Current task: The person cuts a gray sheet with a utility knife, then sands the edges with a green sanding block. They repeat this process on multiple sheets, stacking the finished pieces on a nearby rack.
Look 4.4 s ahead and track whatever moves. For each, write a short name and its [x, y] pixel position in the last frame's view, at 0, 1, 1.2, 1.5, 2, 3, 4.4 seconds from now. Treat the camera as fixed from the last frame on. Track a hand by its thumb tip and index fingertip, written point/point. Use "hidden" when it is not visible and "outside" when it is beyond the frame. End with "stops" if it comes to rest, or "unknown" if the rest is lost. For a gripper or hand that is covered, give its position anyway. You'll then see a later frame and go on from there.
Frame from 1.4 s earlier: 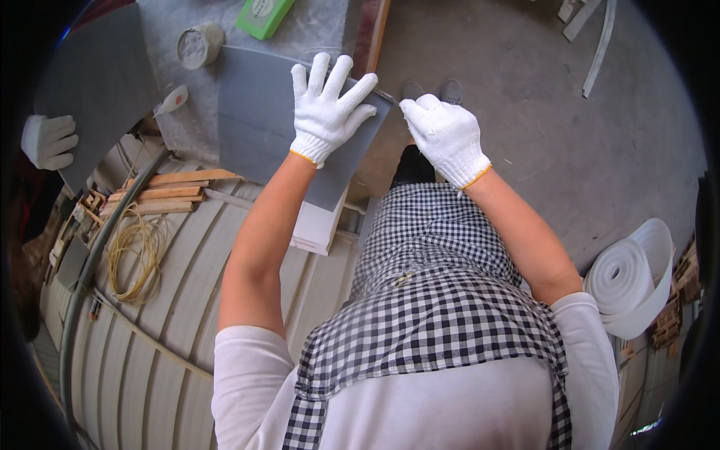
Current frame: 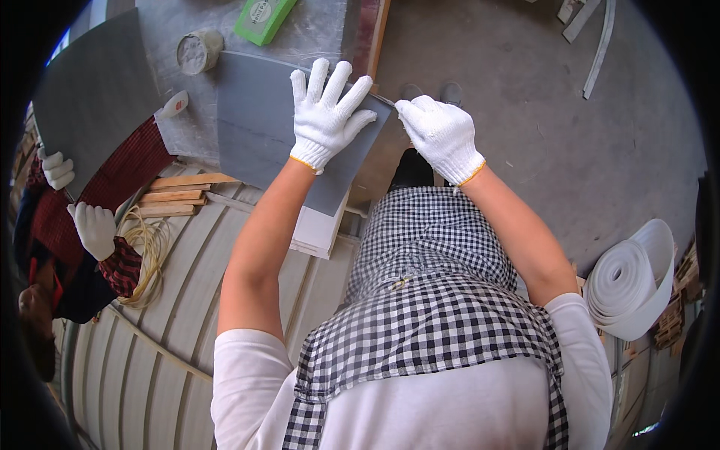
flat metal knife blade: [386, 100] [383, 101] [378, 98] [382, 82] [345, 91] [349, 108] [395, 106]
right hand: [406, 116]/[401, 106] [404, 118]/[404, 114] [400, 115]/[399, 109] [405, 89]/[403, 88] [361, 86]/[360, 96] [363, 101]/[369, 111] [412, 106]/[410, 118]

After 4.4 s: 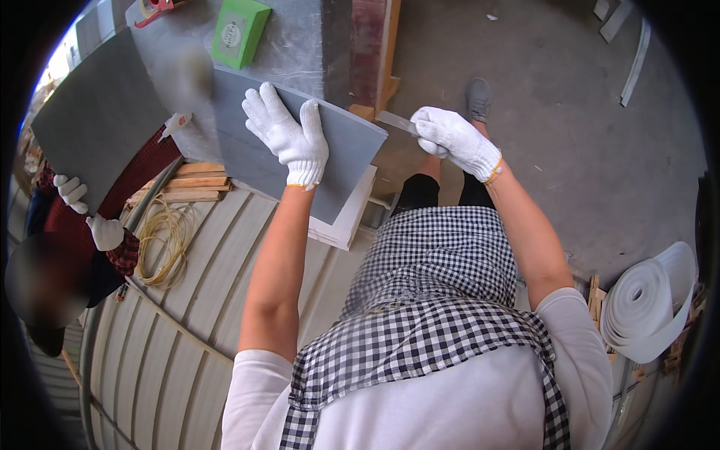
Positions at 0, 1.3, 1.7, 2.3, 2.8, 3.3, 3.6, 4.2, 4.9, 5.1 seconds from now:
gray rectangular sheet: [292, 141] [294, 139] [321, 137] [332, 149] [333, 150] [334, 152] [334, 149] stops
flat metal knife blade: [398, 123] [388, 121] [433, 122] [442, 128] [443, 126] [441, 122] [445, 120] [455, 124] [453, 116] [458, 115]
left hand: [314, 104]/[264, 86] [346, 112]/[318, 74] [401, 131]/[410, 93] [412, 133]/[423, 100] [412, 132]/[420, 95] [411, 129]/[418, 91] [412, 127]/[419, 90] [411, 124]/[413, 83] [416, 107]/[409, 81] [418, 103]/[412, 75]
right hand: [417, 124]/[415, 135] [408, 137]/[408, 125] [454, 144]/[455, 136] [469, 153]/[469, 153] [467, 148]/[469, 149] [463, 138]/[466, 139] [468, 141]/[468, 139] [441, 137]/[433, 137] [438, 122]/[423, 121] [445, 123]/[429, 119]

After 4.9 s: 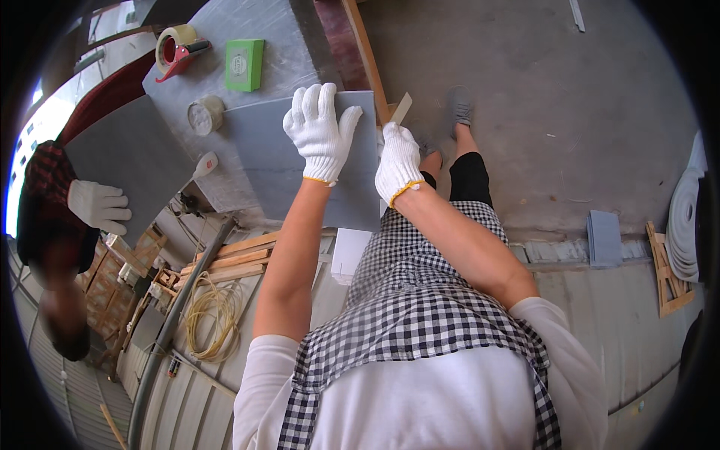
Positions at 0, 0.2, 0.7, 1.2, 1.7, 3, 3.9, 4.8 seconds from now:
gray rectangular sheet: [308, 161] [312, 161] [312, 172] [316, 177] [317, 172] [346, 169] [347, 170] [354, 170]
flat metal knife blade: [401, 111] [404, 108] [369, 87] [378, 95] [348, 95] [395, 90] hidden hidden
left hand: [356, 110]/[335, 89] [357, 106]/[334, 84] [310, 109]/[285, 104] [337, 109]/[316, 97] [336, 110]/[323, 91] [380, 100]/[370, 78] stops
right hand: [389, 120]/[381, 126] [394, 118]/[383, 122] [359, 105]/[355, 106] [374, 117]/[372, 118] [355, 115]/[362, 117] [403, 117]/[409, 113] [397, 118]/[404, 115] [398, 120]/[403, 118]

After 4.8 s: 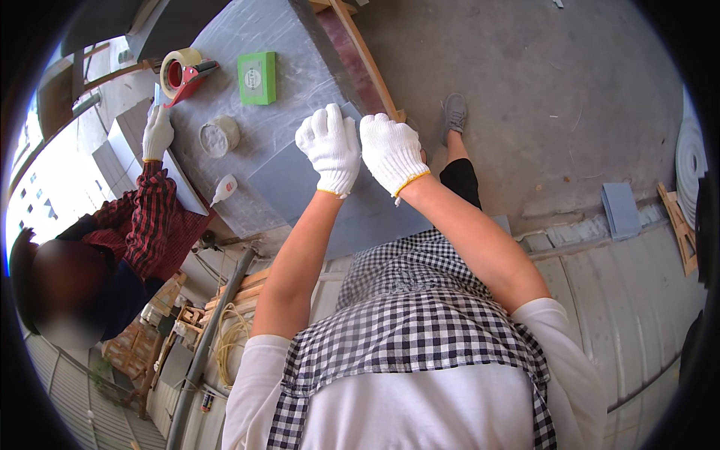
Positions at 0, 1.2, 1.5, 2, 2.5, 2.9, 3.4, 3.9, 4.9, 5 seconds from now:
flat metal knife blade: hidden [370, 110] [361, 114] [363, 108] [365, 101] [352, 101] [340, 97] [360, 136] [398, 125] [400, 104]
left hand: [349, 121]/[338, 108] [346, 123]/[336, 108] [343, 124]/[334, 107] [346, 125]/[337, 108] [347, 125]/[337, 107] [341, 127]/[334, 110] stops
right hand: [370, 137]/[375, 133] [380, 132]/[384, 131] [374, 133]/[379, 134] [367, 134]/[371, 131] [381, 115]/[386, 117] [363, 108]/[356, 104] [353, 103]/[347, 108] [370, 139]/[367, 146] [409, 127]/[409, 134] [409, 114]/[408, 116]

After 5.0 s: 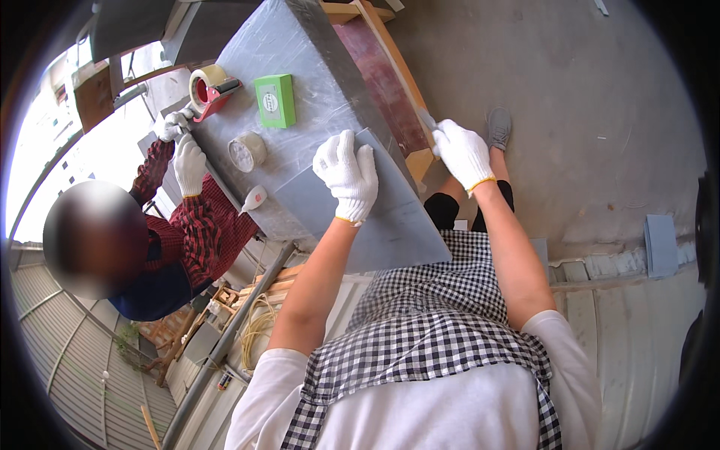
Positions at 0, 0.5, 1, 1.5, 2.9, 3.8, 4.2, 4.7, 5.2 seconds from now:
gray rectangular sheet: [362, 205] [356, 208] [348, 212] [356, 202] [353, 201] [352, 210] stops
flat metal knife blade: [429, 121] [389, 162] [452, 127] [468, 210] [335, 42] hidden hidden hidden hidden
green sanding block: [274, 100] [274, 100] [274, 100] [274, 100] [274, 100] [384, 90] [438, 163] [414, 154] [415, 141]
left hand: [363, 150]/[350, 132] [369, 145]/[354, 128] [365, 138]/[342, 125] [454, 160]/[446, 169] [365, 158]/[328, 144] [359, 148]/[335, 141] [365, 151]/[347, 143] [373, 155]/[347, 126] [375, 158]/[348, 128]
right hand: [438, 133]/[437, 134] [401, 166]/[403, 157] [457, 151]/[458, 123] [468, 218]/[473, 206] [324, 40]/[333, 28] [365, 97]/[381, 72] [428, 157]/[441, 136] [406, 142]/[419, 121] [409, 138]/[418, 124]

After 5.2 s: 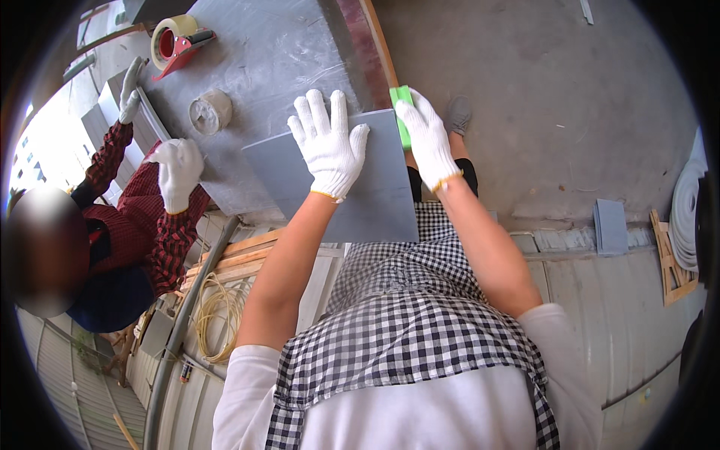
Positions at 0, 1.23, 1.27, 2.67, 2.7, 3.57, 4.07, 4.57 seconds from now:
green sanding block: [404, 116] [429, 103] [424, 99] [409, 108] [408, 107] [465, 115] [438, 113] [459, 116]
left hand: [360, 129]/[336, 97] [359, 129]/[337, 97] [358, 128]/[336, 98] [380, 129]/[371, 120] [380, 128]/[370, 119] [370, 125]/[365, 117] [375, 130]/[371, 124] [370, 123]/[367, 121]
right hand: [402, 112]/[404, 99] [412, 95]/[428, 72] [409, 95]/[429, 66] [386, 104]/[406, 101] [386, 104]/[407, 100] [437, 102]/[457, 91] [417, 105]/[442, 98] [451, 107]/[467, 89]

